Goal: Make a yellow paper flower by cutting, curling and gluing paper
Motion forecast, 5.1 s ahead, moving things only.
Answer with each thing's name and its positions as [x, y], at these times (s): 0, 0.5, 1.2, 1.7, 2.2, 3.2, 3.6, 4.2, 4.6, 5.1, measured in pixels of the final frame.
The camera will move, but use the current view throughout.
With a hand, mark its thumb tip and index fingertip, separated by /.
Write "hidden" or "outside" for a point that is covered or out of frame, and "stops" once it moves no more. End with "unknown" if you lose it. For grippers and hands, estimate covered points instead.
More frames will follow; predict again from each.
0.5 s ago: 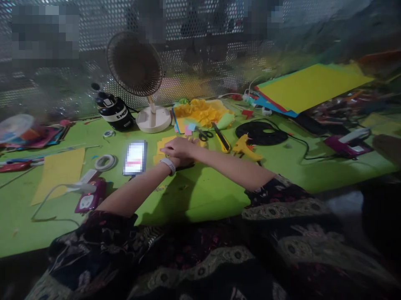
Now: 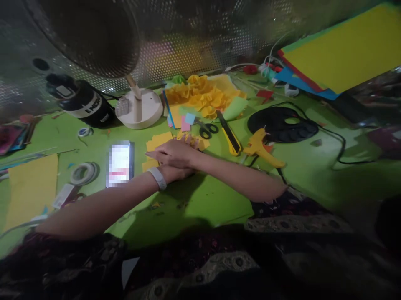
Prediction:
black stapler: [181, 183] [183, 183] [178, 176] [171, 198] stops
yellow paper petal bundle: hidden hidden [195, 172] [186, 163] [177, 168] stops
right hand: [147, 153]/[165, 161] [152, 146]/[162, 153] [197, 167]/[201, 170] [182, 161]/[192, 163] [176, 171]/[183, 170] [178, 171]/[184, 169] [182, 172]/[185, 170] [179, 170]/[182, 165] stops

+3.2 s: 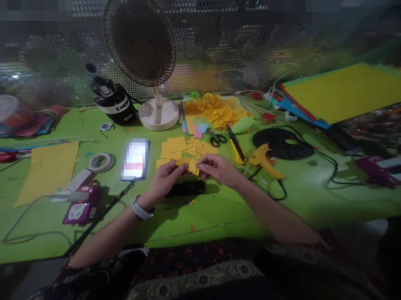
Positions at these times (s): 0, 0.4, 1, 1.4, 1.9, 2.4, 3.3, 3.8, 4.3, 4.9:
yellow paper petal bundle: [193, 167] [192, 169] [191, 167] [192, 168] [192, 169] [194, 172] [190, 177] [190, 178] [192, 173] [190, 168]
left hand: [187, 165]/[187, 170] [189, 167]/[190, 172] [186, 165]/[186, 171] [186, 166]/[187, 171] [188, 166]/[187, 172] [191, 171]/[192, 175] [196, 184]/[193, 181] [195, 182]/[193, 183] [186, 168]/[188, 175] [192, 179]/[186, 155]
right hand: [194, 168]/[198, 168] [197, 170]/[198, 169] [196, 168]/[197, 164] [194, 170]/[196, 166] [196, 170]/[196, 167] [195, 175]/[193, 168] [196, 181]/[191, 174] [191, 175]/[194, 179] [198, 172]/[196, 171] [195, 171]/[198, 171]

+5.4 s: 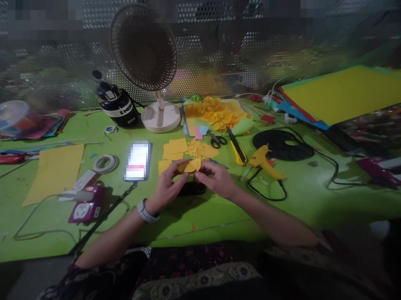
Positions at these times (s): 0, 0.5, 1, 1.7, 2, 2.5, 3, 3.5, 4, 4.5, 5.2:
left hand: [188, 173]/[190, 161] [187, 172]/[193, 164] [187, 173]/[193, 165] [189, 172]/[190, 166] [190, 173]/[192, 171] [189, 172]/[192, 171] [189, 173]/[193, 172] [187, 170]/[190, 169] stops
right hand: [195, 174]/[197, 177] [199, 171]/[199, 169] [198, 171]/[199, 169] [199, 169]/[197, 162] [199, 171]/[192, 168] [198, 171]/[190, 169] [198, 174]/[188, 170] [203, 167]/[194, 161] [196, 169]/[193, 167] [196, 175]/[189, 167] [198, 170]/[190, 167]

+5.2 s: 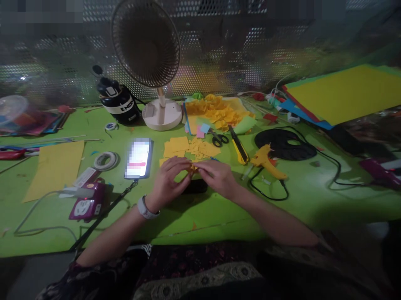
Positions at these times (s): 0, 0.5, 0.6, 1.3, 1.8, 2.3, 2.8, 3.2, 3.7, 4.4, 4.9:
left hand: [190, 173]/[193, 167] [185, 165]/[188, 157] [185, 165]/[188, 158] [186, 168]/[191, 161] [186, 169]/[189, 167] [185, 169]/[191, 167] [183, 174]/[195, 167] [184, 175]/[196, 168] [190, 181]/[199, 158] [188, 171]/[192, 160] [183, 168]/[192, 163]
right hand: [200, 168]/[192, 165] [201, 163]/[199, 159] [201, 164]/[199, 159] [200, 166]/[197, 161] [207, 160]/[200, 156] [201, 168]/[196, 165] [198, 170]/[194, 172] [197, 171]/[193, 173] [199, 167]/[200, 167] [197, 166]/[198, 165] [197, 167]/[196, 167]

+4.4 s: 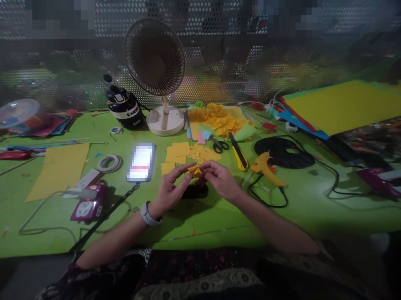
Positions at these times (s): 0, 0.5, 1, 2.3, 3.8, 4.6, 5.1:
left hand: [189, 176]/[194, 165] [185, 173]/[194, 168] [190, 179]/[198, 171] [191, 172]/[195, 173] [192, 182]/[193, 182] [190, 179]/[195, 171] [191, 180]/[195, 169]
right hand: [198, 170]/[200, 170] [198, 172]/[197, 172] [199, 177]/[193, 176] [205, 169]/[202, 173] [203, 177]/[200, 174] [201, 176]/[198, 175] [200, 177]/[197, 177]

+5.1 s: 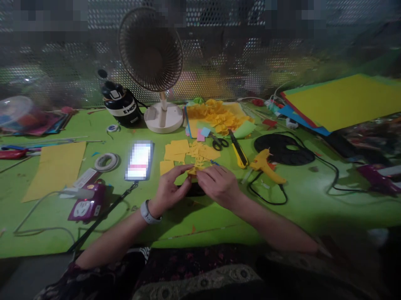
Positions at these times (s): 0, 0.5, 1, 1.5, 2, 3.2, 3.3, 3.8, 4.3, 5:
yellow paper petal bundle: [193, 172] [192, 171] [194, 171] [195, 175] [195, 175] [202, 172] [203, 172] [200, 169] stops
left hand: [190, 179]/[194, 167] [186, 175]/[193, 168] [186, 171]/[190, 171] [188, 175]/[192, 172] [187, 176]/[193, 170] [199, 188]/[201, 163] [202, 190]/[202, 164] [199, 185]/[195, 159] [190, 171]/[189, 185] [186, 168]/[191, 185]
right hand: [199, 175]/[196, 176] [197, 175]/[194, 176] [203, 171]/[200, 161] [201, 174]/[194, 172] [202, 173]/[195, 171] [203, 170]/[198, 170] [204, 170]/[199, 170] [204, 168]/[200, 167] [205, 172]/[196, 168] [203, 170]/[200, 171]

